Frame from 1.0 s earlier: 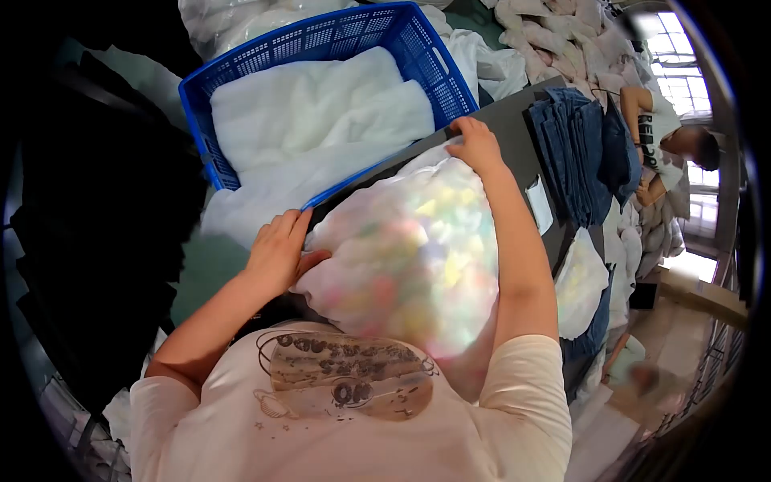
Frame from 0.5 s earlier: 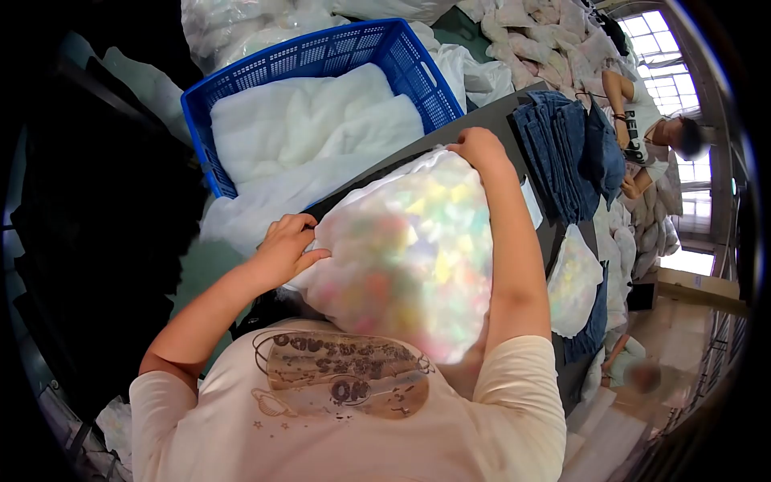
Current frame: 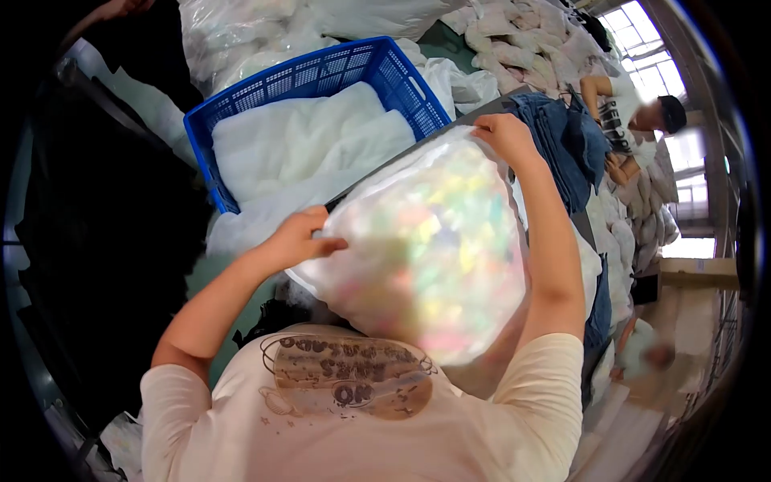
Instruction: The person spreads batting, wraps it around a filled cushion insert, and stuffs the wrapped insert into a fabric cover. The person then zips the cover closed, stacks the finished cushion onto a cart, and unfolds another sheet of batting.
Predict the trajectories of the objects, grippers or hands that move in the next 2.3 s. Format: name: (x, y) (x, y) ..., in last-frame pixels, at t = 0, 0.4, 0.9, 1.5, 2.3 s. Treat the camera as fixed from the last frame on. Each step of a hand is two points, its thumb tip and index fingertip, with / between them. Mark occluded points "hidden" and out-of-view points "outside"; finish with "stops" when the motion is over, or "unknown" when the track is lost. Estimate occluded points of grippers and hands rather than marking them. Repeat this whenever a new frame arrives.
white cushion insert with multicolored foam filling: (422, 247) (428, 268) (449, 300) (469, 327) (471, 333)
white batting sheet: hidden (321, 301) (333, 320) (350, 314) (508, 218)
left hand: (339, 247)/(339, 240) (271, 231)/(257, 191) (289, 221)/(296, 218) (557, 196)/(555, 182) (480, 181)/(487, 160)
right hand: (477, 131)/(481, 128) (515, 232)/(516, 235) (542, 376)/(549, 376) (536, 360)/(527, 369) (537, 353)/(533, 349)

